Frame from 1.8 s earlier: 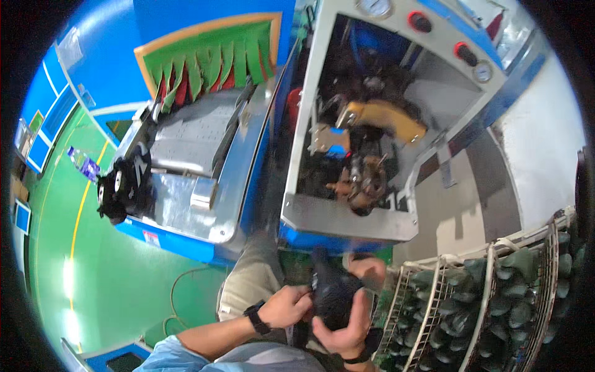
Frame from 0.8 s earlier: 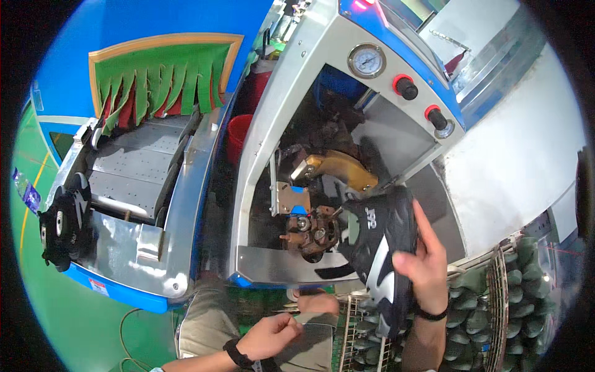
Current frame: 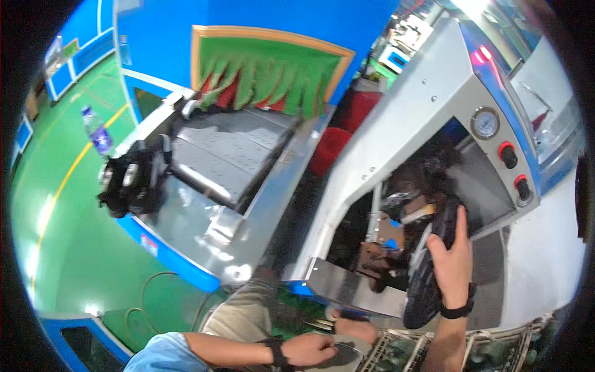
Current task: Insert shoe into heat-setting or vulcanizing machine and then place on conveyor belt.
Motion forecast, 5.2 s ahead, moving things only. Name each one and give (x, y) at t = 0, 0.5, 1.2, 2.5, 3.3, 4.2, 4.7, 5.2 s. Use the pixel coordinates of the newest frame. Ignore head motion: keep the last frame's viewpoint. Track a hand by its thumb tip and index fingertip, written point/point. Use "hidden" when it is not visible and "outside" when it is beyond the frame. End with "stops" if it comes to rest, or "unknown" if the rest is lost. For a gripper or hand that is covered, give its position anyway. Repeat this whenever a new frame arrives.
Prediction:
black sneaker with silver stripes: (432, 263) (408, 334) (302, 359) (203, 196) (171, 206) stops
green plastic shoe last: (428, 264) (431, 261) (402, 323) hidden hidden hidden hidden hidden
black sneaker with silver stripes: hidden hidden hidden hidden hidden (292, 258) (326, 363) (435, 310)
green plastic shoe last: hidden hidden hidden hidden hidden (328, 212) (323, 354) (427, 282)
left hand: (334, 351)/(330, 349) (345, 346)/(357, 340) (287, 347)/(289, 340) (106, 211)/(138, 191) (191, 127)/(175, 100) (205, 308)/(228, 299) outside/(310, 361) (347, 340)/(339, 348)
right hand: (434, 237)/(461, 206) (382, 359)/(417, 346) (373, 370)/(413, 344) outside (372, 356)/(363, 367) (337, 324)/(332, 307) (336, 370)/(323, 357) (442, 317)/(471, 279)

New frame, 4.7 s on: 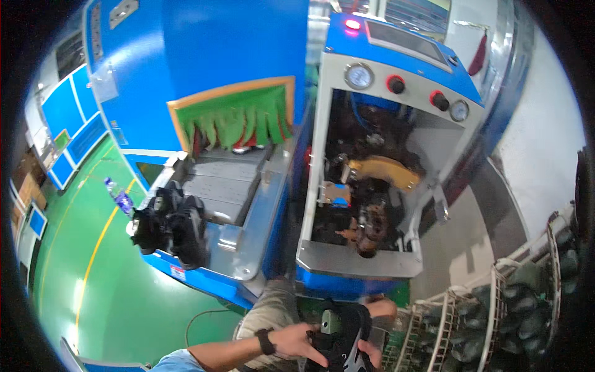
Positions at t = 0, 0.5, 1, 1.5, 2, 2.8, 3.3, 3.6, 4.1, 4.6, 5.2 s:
black sneaker with silver stripes: (190, 232) (190, 232) (190, 232) (190, 232) (190, 232) (190, 232) (190, 232) (190, 232) (176, 229) hidden hidden
black sneaker with silver stripes: (342, 337) (413, 248) (398, 201) (401, 203) (374, 320) (317, 333) (332, 346) (261, 317) (202, 233) outside hidden
green plastic shoe last: (330, 323) (383, 220) (384, 221) (386, 221) (387, 221) (382, 363) hidden hidden hidden hidden hidden
left hand: (329, 364)/(329, 339) (344, 301)/(341, 312) (351, 256)/(353, 266) (357, 286)/(360, 294) (333, 283)/(369, 288) (293, 317)/(297, 312) (294, 339)/(300, 320) (210, 306)/(208, 297) (193, 260)/(182, 256) unknown
right hand: (355, 343)/(342, 333) (416, 249)/(440, 207) (385, 185)/(392, 153) (393, 186)/(409, 145) (374, 344)/(398, 321) outside outside outside (400, 331)/(401, 325) (337, 299)/(338, 293) (383, 316)/(397, 303)

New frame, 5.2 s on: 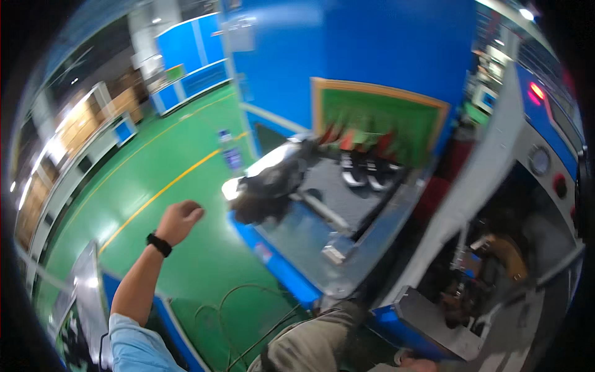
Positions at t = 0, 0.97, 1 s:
black sneaker with silver stripes: (352, 169) (362, 202) (365, 213)
left hand: (200, 211)/(200, 211) (356, 206)/(356, 194) (354, 219)/(354, 203)

